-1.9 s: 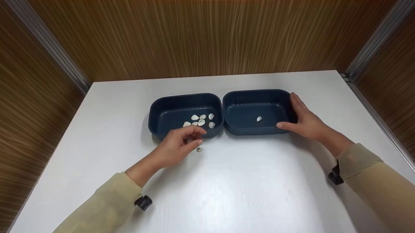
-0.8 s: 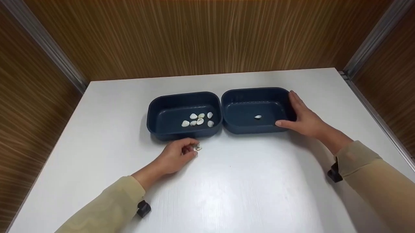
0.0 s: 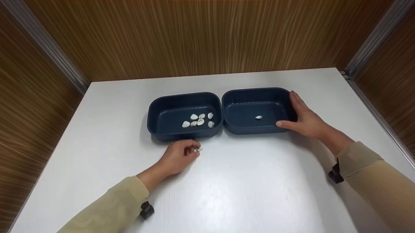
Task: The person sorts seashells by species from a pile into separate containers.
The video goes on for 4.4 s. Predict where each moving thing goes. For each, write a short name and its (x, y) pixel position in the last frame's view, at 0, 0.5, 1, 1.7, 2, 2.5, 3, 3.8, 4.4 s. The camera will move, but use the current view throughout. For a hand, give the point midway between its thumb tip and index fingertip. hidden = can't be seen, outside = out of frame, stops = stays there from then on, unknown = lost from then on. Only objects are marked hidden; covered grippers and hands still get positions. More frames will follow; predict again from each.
small cream and brown seashell: (198, 150) (198, 151) (198, 152) (199, 153) (200, 153) (216, 136) (237, 112) (244, 113) (248, 114)
left hand: (203, 149) (202, 150) (202, 151) (202, 152) (203, 152) (219, 135) (241, 109) (254, 104) (239, 108)

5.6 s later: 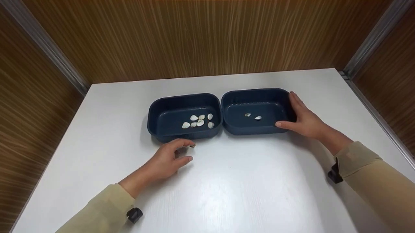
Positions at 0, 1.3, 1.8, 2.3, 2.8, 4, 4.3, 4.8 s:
small brown seashell: (193, 146) (196, 153) (196, 158) (196, 158) (197, 159) (201, 154) (205, 149) (214, 140)
left hand: (197, 150) (199, 153) (200, 156) (199, 159) (200, 159) (205, 153) (209, 148) (220, 139)

